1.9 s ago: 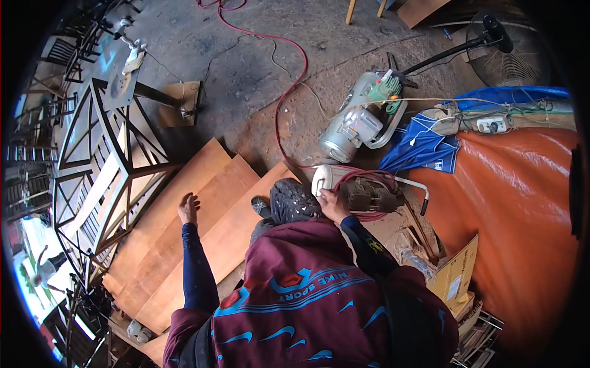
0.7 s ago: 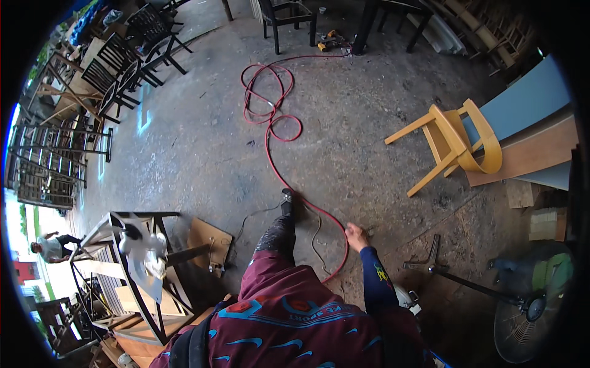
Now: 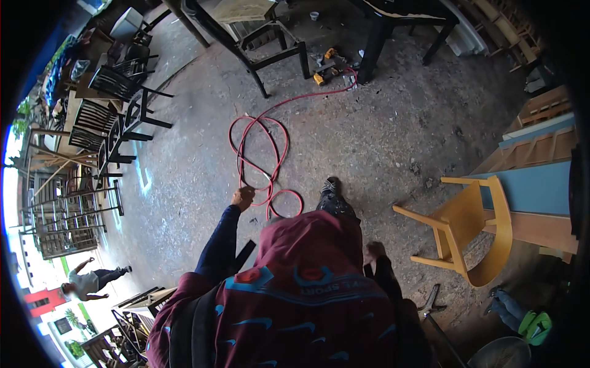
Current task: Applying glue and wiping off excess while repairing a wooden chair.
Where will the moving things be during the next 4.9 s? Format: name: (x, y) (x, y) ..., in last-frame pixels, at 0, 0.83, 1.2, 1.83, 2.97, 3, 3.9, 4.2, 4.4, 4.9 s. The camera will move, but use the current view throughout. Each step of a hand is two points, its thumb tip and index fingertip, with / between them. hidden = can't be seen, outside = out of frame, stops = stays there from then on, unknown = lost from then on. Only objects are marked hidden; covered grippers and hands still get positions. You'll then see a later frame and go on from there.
black slat-back wooden chair frame: (254, 39) (254, 39) (254, 39) (254, 39) (236, 38) (236, 37) outside (251, 1) (251, 5) (245, 10)
left hand: (253, 193)/(254, 191) (239, 80)/(243, 79) (249, 114)/(249, 114) (163, 30)/(167, 31) outside outside outside outside outside outside
right hand: (366, 253)/(367, 251) (335, 128)/(335, 129) (358, 53)/(357, 50) (298, 80)/(302, 84) (278, 72)/(279, 72) (281, 73)/(280, 74) outside outside outside outside

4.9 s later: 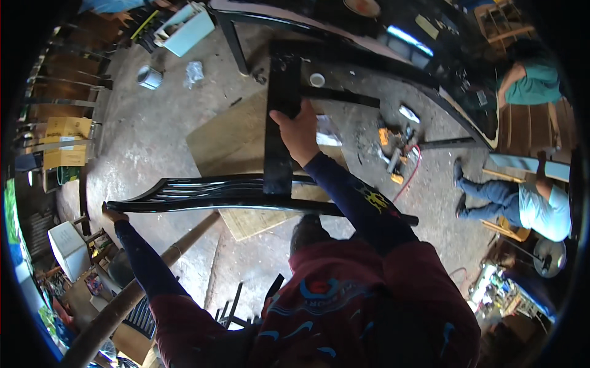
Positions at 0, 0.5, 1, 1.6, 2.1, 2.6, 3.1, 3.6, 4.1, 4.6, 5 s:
black slat-back wooden chair frame: (278, 166) (266, 136) (272, 149) stops
flat rectangular metal scraper: hidden (419, 158) (419, 158) (419, 158) (419, 158) (420, 158) (424, 162) (402, 167) (408, 164) (419, 185) (350, 277)
white glue bottle: (409, 114) (409, 114) (409, 114) (409, 114) (409, 114) (409, 114) (409, 114) (409, 114) (418, 117) (423, 141) (394, 60)
left hand: (103, 201)/(107, 199) (301, 170)/(295, 147) (438, 188)/(435, 180) (413, 224)/(412, 221) (426, 205)/(424, 200) (414, 202)/(412, 200) (417, 195)/(415, 193) (399, 183)/(401, 184) (407, 183)/(408, 181) (414, 201)/(417, 203) (354, 286)/(356, 286)
right hand: (275, 116)/(289, 103) (377, 175)/(381, 174) (416, 204)/(416, 204) (440, 193)/(439, 195) (426, 163)/(428, 155) (415, 166)/(423, 156) (421, 172)/(425, 172) (412, 140)/(411, 150) (419, 113)/(419, 114) (422, 143)/(422, 131) (424, 74)/(409, 53)

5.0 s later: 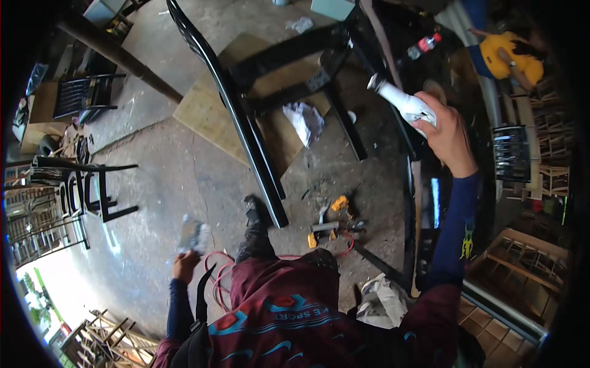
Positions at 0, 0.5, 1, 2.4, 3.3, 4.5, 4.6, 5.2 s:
flat rectangular metal scraper: (193, 236) (200, 230) (277, 288) (286, 273) (286, 267) (289, 263) (289, 262) (285, 260)
white glue bottle: (406, 104) (373, 5) (346, 4) (357, 4) outside outside outside (369, 6)
left hand: (188, 251)/(189, 253) (201, 248)/(200, 245) (274, 299)/(274, 298) (290, 285)/(291, 285) (292, 277)/(294, 279) (295, 273)/(297, 274) (294, 271)/(296, 273) (291, 269)/(293, 270)
right hand: (418, 121)/(421, 95) outside outside outside outside outside outside outside

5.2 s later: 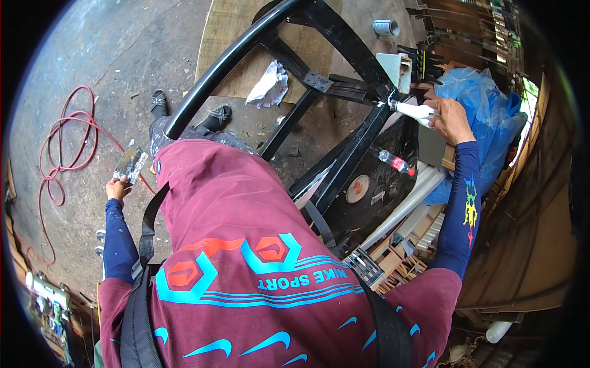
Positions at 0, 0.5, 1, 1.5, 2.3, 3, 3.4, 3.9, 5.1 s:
flat rectangular metal scraper: (130, 163) (130, 164) (130, 169) (119, 160) (86, 137) (67, 100) (76, 80) (60, 193) (136, 105)
white glue bottle: (417, 112) (420, 108) (422, 98) (419, 104) (400, 104) (383, 120) (379, 119) (382, 109) (169, 197)
left hand: (124, 175)/(124, 178) (124, 177)/(124, 180) (124, 182)/(125, 185) (114, 174)/(114, 175) (79, 154)/(79, 154) (57, 128)/(57, 118) (58, 120)/(63, 106) (57, 209)/(55, 208) (102, 115)/(106, 112)
right hand: (437, 120)/(430, 104) (435, 118)/(429, 101) (438, 109)/(432, 93) (436, 118)/(432, 102) (415, 124)/(420, 108) (396, 140)/(403, 122) (392, 137)/(401, 122) (387, 120)/(401, 115) (168, 199)/(177, 197)

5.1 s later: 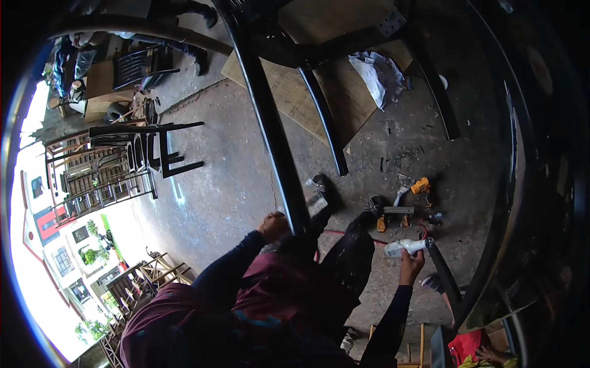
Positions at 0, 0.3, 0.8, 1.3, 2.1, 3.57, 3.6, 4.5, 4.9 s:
black slat-back wooden chair frame: (295, 53) (295, 53) (295, 53) (295, 53) (295, 53) (327, 23) (326, 22) (338, 16) (338, 13)
flat rectangular metal scraper: (313, 200) (326, 217) (313, 228) (384, 240) hidden hidden hidden hidden hidden
white glue bottle: (405, 247) (398, 219) (429, 219) stops
left hand: (289, 229)/(292, 224) (314, 231)/(317, 231) (310, 222)/(315, 224) (362, 245)/(367, 249) (280, 62)/(229, 44) (276, 78)/(240, 60) (277, 77)/(240, 60) (292, 60)/(267, 53) (292, 58)/(265, 54)
right hand: (402, 251)/(411, 243) (395, 220)/(402, 219) (428, 216)/(431, 224) (387, 254)/(391, 239) unknown

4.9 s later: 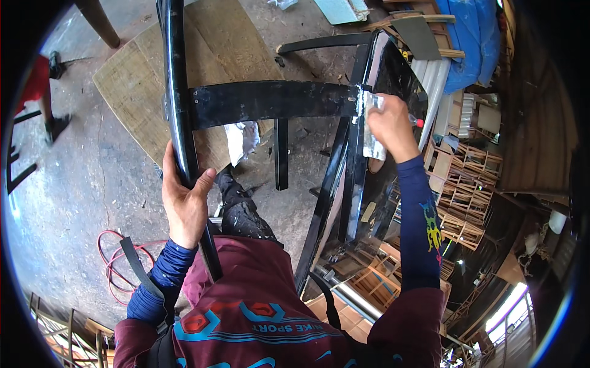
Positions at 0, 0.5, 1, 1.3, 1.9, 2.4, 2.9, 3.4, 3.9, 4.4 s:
flat rectangular metal scraper: (373, 126) (376, 101) (372, 114) (366, 112) (374, 124) (372, 114) (304, 131) (304, 126) (362, 134) (355, 142)
left hand: (212, 171)/(178, 140) (212, 170)/(179, 138) (211, 170)/(178, 138) (211, 171)/(179, 138) (212, 169)/(179, 139) (210, 167)/(181, 136) (206, 163)/(179, 134) (197, 163)/(182, 141) (203, 164)/(177, 134) (206, 166)/(181, 139)
right hand: (373, 110)/(369, 108) (383, 110)/(376, 96) (376, 123)/(373, 113) (365, 124)/(366, 118) (389, 126)/(367, 113) (381, 125)/(372, 110) (329, 130)/(328, 121) (332, 122)/(329, 114) (358, 140)/(364, 130) (359, 124)/(354, 120)

